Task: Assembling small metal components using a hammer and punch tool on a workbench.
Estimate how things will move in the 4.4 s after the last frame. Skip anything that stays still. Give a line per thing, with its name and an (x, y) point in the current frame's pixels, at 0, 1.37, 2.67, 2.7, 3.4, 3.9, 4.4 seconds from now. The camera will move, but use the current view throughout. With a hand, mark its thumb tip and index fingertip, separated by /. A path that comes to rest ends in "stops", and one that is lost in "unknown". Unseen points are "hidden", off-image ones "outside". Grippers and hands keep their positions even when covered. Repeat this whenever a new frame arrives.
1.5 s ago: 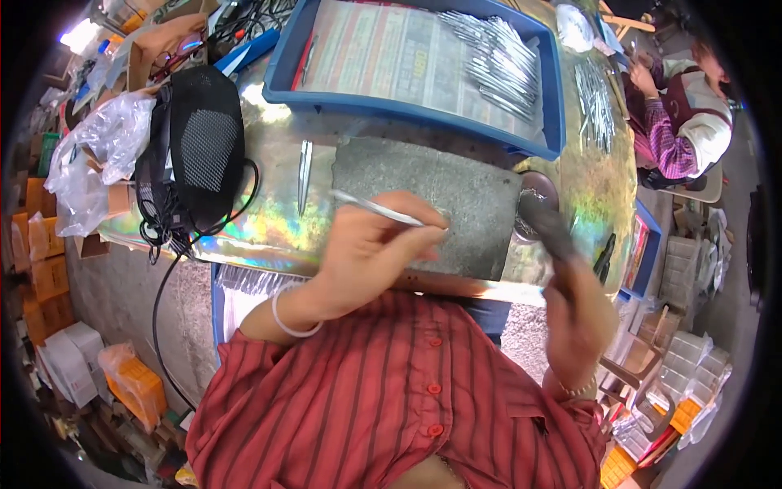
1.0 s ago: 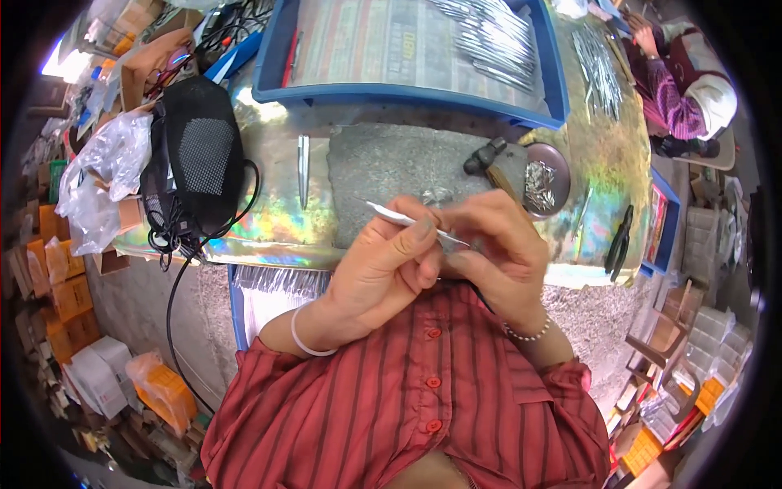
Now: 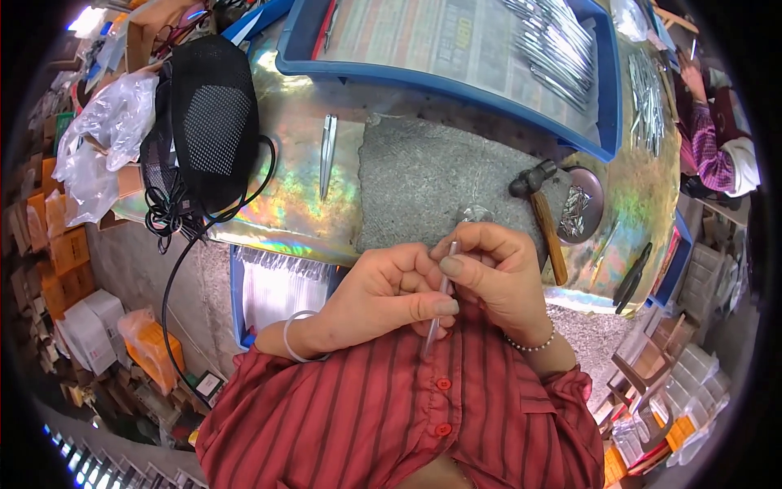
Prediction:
black cutting pliers: (633, 276) (633, 276) (576, 313) (558, 312) (485, 306) (484, 302) (466, 304)
slim silver metal tweezers: (441, 297) (458, 345) (451, 320) (449, 320) (440, 340) (440, 335) (416, 331)
left hand: (441, 304)/(438, 288) (464, 339)/(459, 330) (466, 318)/(468, 290) (464, 320)/(467, 291) (454, 335)/(464, 315) (455, 326)/(468, 313) (440, 318)/(448, 315)
right hand: (450, 264)/(443, 255) (472, 320)/(466, 299) (576, 353)/(561, 322) (555, 352)/(541, 323) (478, 351)/(483, 340) (474, 348)/(465, 314) (453, 333)/(457, 321)

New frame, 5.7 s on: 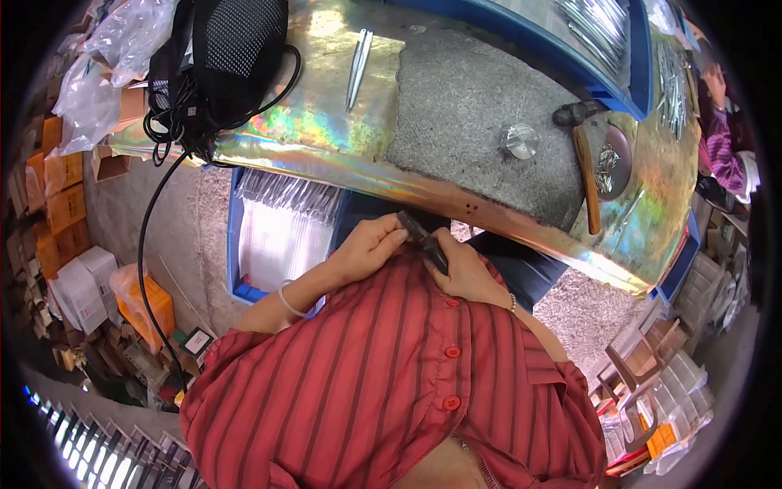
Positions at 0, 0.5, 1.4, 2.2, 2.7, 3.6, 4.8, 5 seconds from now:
black cutting pliers: (423, 241) (415, 250) (416, 245) (412, 235) (409, 231) (393, 250) (400, 239) (396, 240)
left hand: (408, 232)/(408, 235) (398, 249)/(402, 252) (396, 240)/(402, 258) (388, 229)/(400, 242) (385, 227)/(397, 241) (373, 248)/(378, 256) (382, 240)/(392, 247) (381, 240)/(391, 247)
right hand: (429, 262)/(436, 244) (423, 268)/(429, 253) (424, 273)/(425, 251) (417, 268)/(409, 229) (414, 266)/(402, 239) (400, 271)/(404, 248) stops

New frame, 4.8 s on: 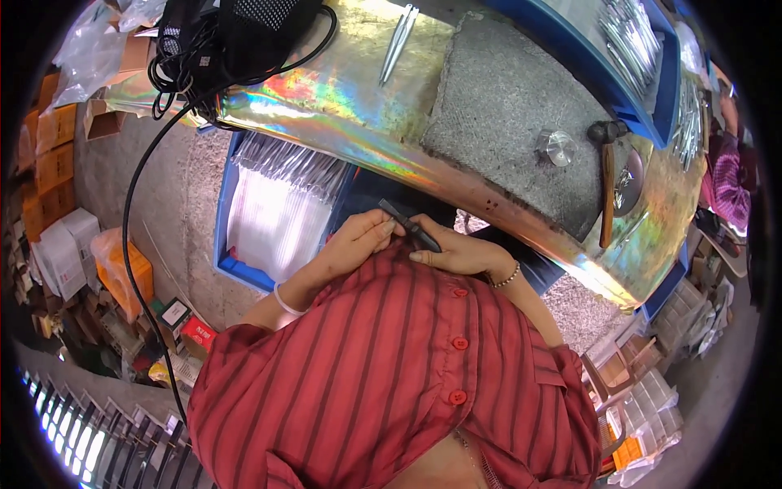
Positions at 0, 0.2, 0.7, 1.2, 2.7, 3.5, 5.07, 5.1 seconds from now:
black cutting pliers: (409, 226) (404, 227) (412, 223) (399, 240) (410, 219) (416, 202) (412, 211) (417, 214)
left hand: (391, 225)/(399, 233) (389, 225)/(397, 234) (393, 219)/(392, 216) (381, 234)/(381, 248) (362, 223)/(368, 229) (196, 151)/(201, 156) (141, 150)/(142, 145) (154, 162)/(157, 154)
right hand: (413, 260)/(407, 230) (406, 259)/(409, 229) (414, 247)/(423, 231) (408, 258)/(417, 239) (414, 248)/(422, 229) (411, 233)/(408, 208) (412, 241)/(419, 204) (420, 244)/(427, 205)

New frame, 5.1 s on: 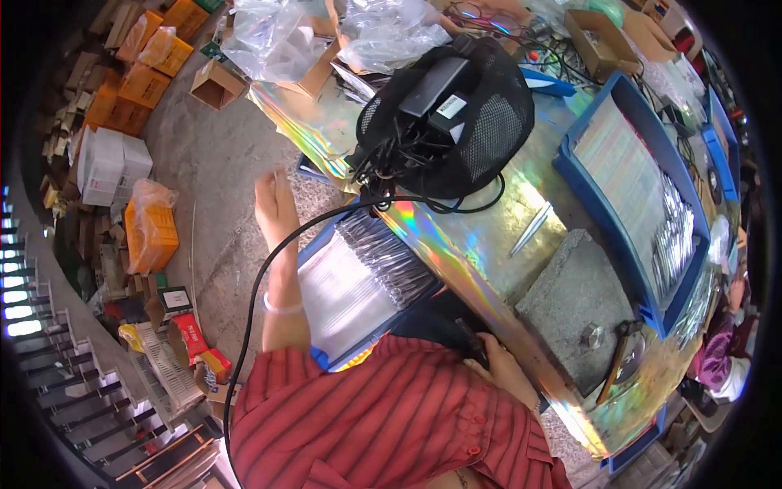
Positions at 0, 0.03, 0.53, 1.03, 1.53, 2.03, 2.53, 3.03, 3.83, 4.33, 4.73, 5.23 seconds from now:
wooden-handled hammer: (617, 358) (617, 358) (617, 358) (617, 358) (617, 358) (634, 386) (627, 363) (648, 377) (637, 373) (630, 374) (618, 359) (612, 344)
black cutting pliers: (473, 342) (477, 346) (616, 424) (633, 407) (629, 415) stops
slim silver metal tweezers: hidden hidden (453, 356) (551, 339) (576, 301) (573, 300) (571, 295) (578, 294) (600, 332) (595, 334) (589, 326) (589, 304)
left hand: (288, 171)/(288, 166) (294, 191)/(297, 185) (472, 337)/(489, 337) (572, 336)/(581, 317) (584, 325)/(583, 328) (579, 326)/(581, 321) (576, 319)/(579, 313) (581, 317)/(582, 313) (603, 337)/(602, 344) (598, 334)/(601, 340) (592, 323)/(593, 328) (594, 329)/(595, 326)
right hand: (465, 364)/(480, 338) (472, 369)/(485, 342) (596, 429)/(608, 424) (623, 410)/(636, 416) (606, 377)/(632, 363) (618, 384)/(622, 382) (619, 369)/(623, 371) (639, 373)/(636, 372) (608, 371)/(611, 365) (601, 366)/(605, 363) (593, 359)/(608, 346) (590, 353)/(603, 336)

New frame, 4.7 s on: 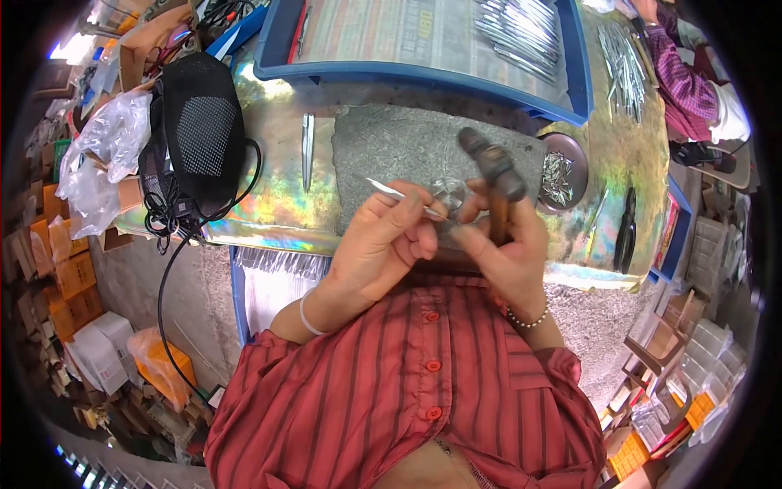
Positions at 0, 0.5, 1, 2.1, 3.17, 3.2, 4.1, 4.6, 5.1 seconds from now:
wooden-handled hammer: (497, 202) (489, 186) (516, 186) (539, 227) (555, 267) (588, 290) (550, 210) (523, 203) (523, 203)
slim silver metal tweezers: (408, 199) (391, 176) (409, 186) (462, 220) (469, 213) (467, 213) (370, 144) (401, 161) (430, 213)
thin metal punch tool: (598, 213) (598, 213) (598, 213) (598, 213) (598, 213) (598, 213) (598, 213) (598, 213) (602, 233)
left hand: (406, 194)/(421, 194) (425, 194)/(429, 189) (439, 200)/(441, 198) (441, 226)/(455, 212) (441, 210)/(460, 206) (440, 212)/(459, 207) (410, 168)/(419, 172) (420, 177)/(428, 162) (437, 217)/(449, 208)
right hand: (460, 225)/(474, 195) (468, 215)/(474, 184) (484, 207)/(487, 188) (476, 257)/(486, 223) (542, 313)/(548, 258) (546, 324)/(548, 271) (552, 245)/(563, 207) (603, 211)/(613, 200) (615, 214)/(617, 210)

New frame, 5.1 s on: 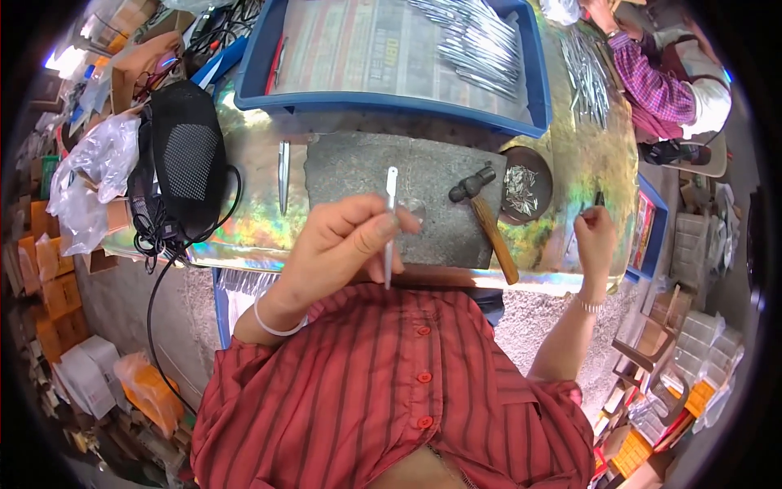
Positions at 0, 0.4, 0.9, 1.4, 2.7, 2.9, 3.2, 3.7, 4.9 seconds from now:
slim silver metal tweezers: (390, 226) (427, 244) (424, 259) (425, 264) (413, 230) (380, 222) (420, 252) (387, 278) (385, 265)
thin metal punch tool: (572, 240) (472, 279) (441, 245) (445, 250) (560, 244) (567, 229) (561, 219) stops
left hand: (395, 229)/(408, 221) (423, 259)/(434, 240) (423, 268)/(418, 260) (429, 276)/(418, 269) (420, 232)/(420, 223) (367, 214)/(365, 208) (394, 241)/(391, 239) (387, 290)/(387, 280) (394, 280)/(381, 266)
right hand: (583, 220)/(585, 216) (492, 261)/(489, 256) (431, 256)/(439, 243) (433, 260)/(443, 251) (585, 203)/(577, 206) (578, 203)/(579, 203) (462, 268)/(457, 241) (385, 249)/(385, 254) (392, 226)/(389, 232)

